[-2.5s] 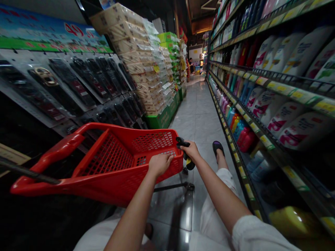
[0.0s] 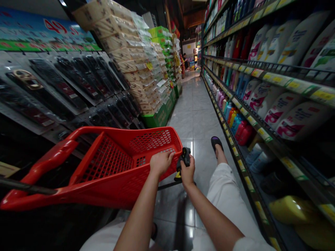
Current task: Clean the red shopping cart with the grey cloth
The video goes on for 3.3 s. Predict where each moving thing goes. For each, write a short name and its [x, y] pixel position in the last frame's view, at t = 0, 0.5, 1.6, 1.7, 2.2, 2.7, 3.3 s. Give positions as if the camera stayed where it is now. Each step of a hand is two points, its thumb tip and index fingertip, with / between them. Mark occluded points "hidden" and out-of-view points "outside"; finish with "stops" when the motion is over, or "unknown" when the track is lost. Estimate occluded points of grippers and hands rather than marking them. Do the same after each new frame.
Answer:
red shopping cart: [120, 169] [121, 169] [120, 170] [121, 170] [120, 170] [125, 163] [126, 164]
grey and yellow cloth: [184, 160] [183, 165] [181, 141] [178, 137] [181, 151] [180, 143] [177, 141]
left hand: [174, 153]/[171, 157] [173, 153]/[171, 157] [174, 154]/[171, 158] [174, 154]/[171, 159] [174, 154]/[171, 158] [140, 164]/[137, 168] [149, 157]/[145, 162]
right hand: [183, 162]/[187, 156] [183, 164]/[186, 160] [180, 143]/[177, 139] [178, 139]/[175, 136] [185, 154]/[179, 149] [181, 146]/[177, 142] [179, 145]/[175, 138]

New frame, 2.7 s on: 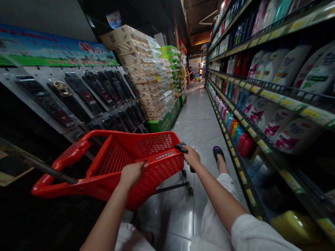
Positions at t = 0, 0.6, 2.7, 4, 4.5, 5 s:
grey and yellow cloth: [183, 149] [180, 148] [176, 156] [183, 144] [189, 156] [191, 152]
left hand: [145, 166]/[141, 171] [153, 161]/[149, 166] [167, 155]/[164, 161] [166, 153]/[167, 157] [164, 159]/[168, 157] [165, 158]/[169, 157]
right hand: [183, 153]/[180, 149] [181, 151]/[178, 145] [173, 157]/[172, 157] [185, 149]/[182, 142] [187, 150]/[188, 151] [188, 150]/[189, 148]

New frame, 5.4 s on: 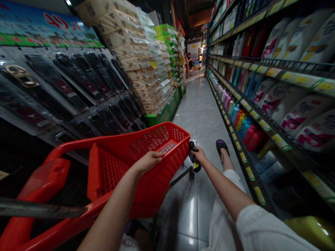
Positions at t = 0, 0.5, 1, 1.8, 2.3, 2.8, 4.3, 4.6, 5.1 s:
grey and yellow cloth: [193, 154] [191, 154] [188, 154] [185, 156] [181, 152] hidden [172, 150] [169, 147] [161, 155]
left hand: [166, 161]/[169, 159] [166, 161]/[169, 157] [166, 161]/[169, 157] [165, 161]/[169, 158] [165, 159]/[168, 156] [165, 157]/[168, 153] [149, 163]/[150, 168] [136, 173]/[142, 174] [130, 179]/[134, 179]

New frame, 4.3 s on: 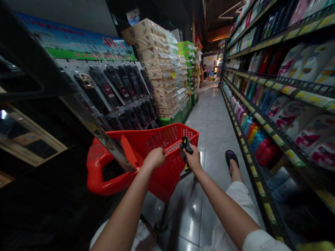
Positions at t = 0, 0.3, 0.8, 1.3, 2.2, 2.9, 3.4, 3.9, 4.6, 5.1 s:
grey and yellow cloth: [185, 149] [183, 146] [176, 151] [179, 152] [179, 157] [184, 153] [195, 144] [192, 148] [187, 154] [182, 160]
left hand: [166, 156]/[166, 160] [157, 161]/[160, 163] [152, 164]/[154, 165] [154, 163]/[156, 166] [155, 161]/[157, 164] [155, 161]/[157, 163] [154, 160]/[155, 166] [155, 159]/[156, 165] [156, 158]/[156, 165] [157, 158]/[157, 163]
right hand: [183, 151]/[182, 145] [186, 151]/[182, 143] [178, 156]/[173, 149] [181, 158]/[176, 149] [177, 155]/[177, 154] [184, 152]/[184, 148] [193, 144]/[194, 143] unknown

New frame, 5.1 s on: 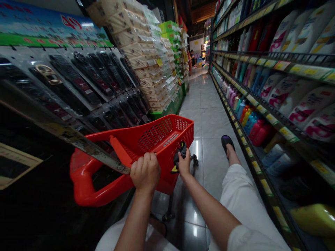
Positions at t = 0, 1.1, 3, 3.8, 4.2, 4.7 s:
grey and yellow cloth: [180, 153] [175, 178] [172, 165] [175, 179] [180, 181] [181, 175]
right hand: [178, 153]/[182, 148] [175, 178]/[177, 172] [171, 164]/[175, 158] [174, 175]/[177, 170] [178, 172]/[180, 171] [180, 169]/[182, 165]

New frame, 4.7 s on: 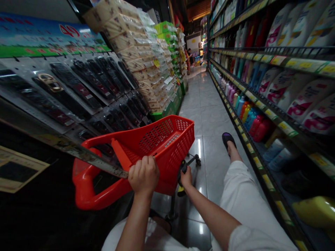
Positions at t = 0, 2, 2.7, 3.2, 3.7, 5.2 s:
grey and yellow cloth: [182, 174] [189, 138] [189, 128] [192, 129] [193, 143] [171, 144]
left hand: [151, 160]/[151, 165] [151, 157]/[152, 164] [153, 155]/[153, 162] [154, 154]/[154, 161] [153, 156]/[152, 162] [152, 157]/[156, 158]
right hand: [181, 168]/[183, 163] [189, 139]/[189, 138] [188, 127]/[191, 124] [191, 128]/[193, 126] [192, 136]/[192, 137] [171, 149]/[165, 141]

